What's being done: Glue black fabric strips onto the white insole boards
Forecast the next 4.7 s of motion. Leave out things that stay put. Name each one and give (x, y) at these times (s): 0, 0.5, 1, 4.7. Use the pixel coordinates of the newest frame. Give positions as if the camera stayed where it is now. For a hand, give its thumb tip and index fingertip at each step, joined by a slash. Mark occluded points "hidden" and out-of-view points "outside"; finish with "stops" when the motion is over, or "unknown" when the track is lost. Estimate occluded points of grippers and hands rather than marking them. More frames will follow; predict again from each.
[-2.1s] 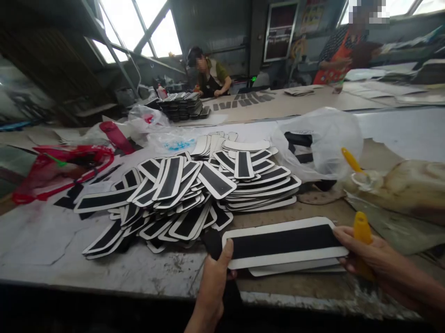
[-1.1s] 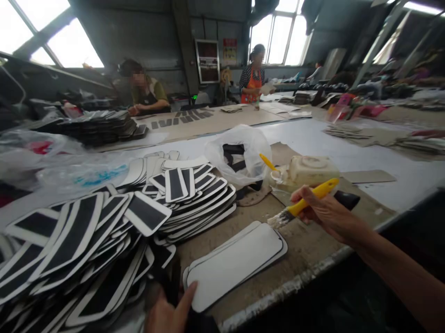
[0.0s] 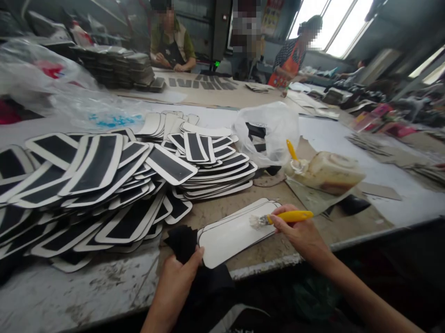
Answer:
yellow-handled glue brush: (281, 218) (314, 208) (286, 231) (327, 181)
right hand: (271, 214)/(273, 217) (299, 205)/(298, 208) (275, 232)/(268, 229) (315, 177)/(310, 183)

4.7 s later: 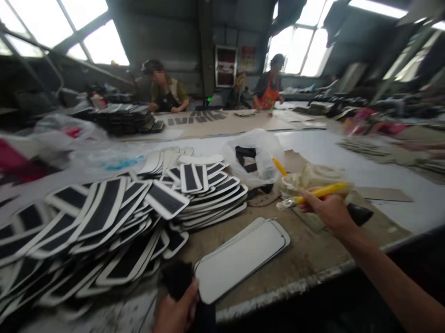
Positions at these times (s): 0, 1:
yellow-handled glue brush: (311, 195) (253, 263)
bunch of black fabric strips: (181, 282) (185, 292)
right hand: (299, 192)/(297, 198) (239, 264)/(240, 267)

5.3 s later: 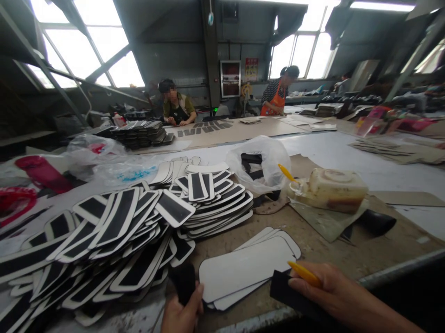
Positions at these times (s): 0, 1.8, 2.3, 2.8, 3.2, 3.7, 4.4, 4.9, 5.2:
yellow-handled glue brush: (309, 277) (220, 262) (295, 245) (285, 243) (285, 244) (284, 244) (313, 257) (322, 271) (317, 265)
bunch of black fabric strips: (184, 285) hidden (188, 284) (189, 284) (189, 281) (189, 280) (183, 289) (180, 313) (179, 311)
white insole board: (246, 268) (246, 268) (246, 268) (246, 268) (246, 268) (246, 268) (251, 273) (258, 281) (254, 277)
black fabric strip: (296, 298) (218, 276) (249, 274) (244, 277) (242, 282) (242, 282) (255, 273) (262, 275) (256, 272)
right hand: (287, 276)/(304, 295) (223, 283)/(224, 273) (287, 255)/(293, 261) (281, 248)/(285, 249) (280, 249)/(285, 251) (279, 250)/(283, 250) (284, 243)/(300, 259) (295, 254)/(303, 263) (290, 251)/(301, 265)

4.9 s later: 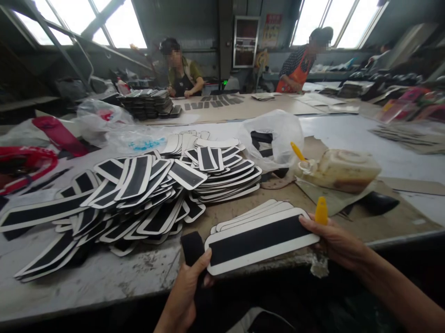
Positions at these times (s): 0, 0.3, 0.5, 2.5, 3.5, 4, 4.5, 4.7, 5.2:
yellow-handled glue brush: (321, 233) (316, 229) (310, 224) (315, 150) (319, 166) (322, 178) (253, 230) (253, 228) (287, 213)
bunch of black fabric strips: (195, 254) (194, 253) hidden hidden hidden (201, 246) (206, 242) stops
white insole board: (260, 240) (256, 237) (252, 233) (201, 152) stops
black fabric strip: (260, 240) (255, 238) (251, 235) (201, 152) stops
right hand: (298, 220)/(303, 228) (293, 217)/(300, 229) (287, 214)/(295, 226) (306, 152)/(308, 157) unknown

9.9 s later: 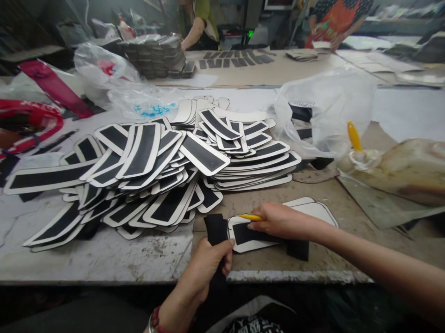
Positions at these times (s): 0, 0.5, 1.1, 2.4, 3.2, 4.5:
yellow-handled glue brush: (256, 218) (255, 216) (257, 216) (329, 212) (314, 208) (338, 217)
bunch of black fabric strips: (218, 239) (218, 238) (218, 236) (222, 231) (224, 229) (225, 234)
black fabric strip: (273, 236) (273, 235) (274, 237) (277, 229) (272, 226) (280, 229)
right hand: (252, 227)/(261, 235) (252, 226)/(259, 232) (253, 228)/(259, 232) (320, 217)/(324, 223) (307, 210)/(312, 211) (334, 218)/(327, 219)

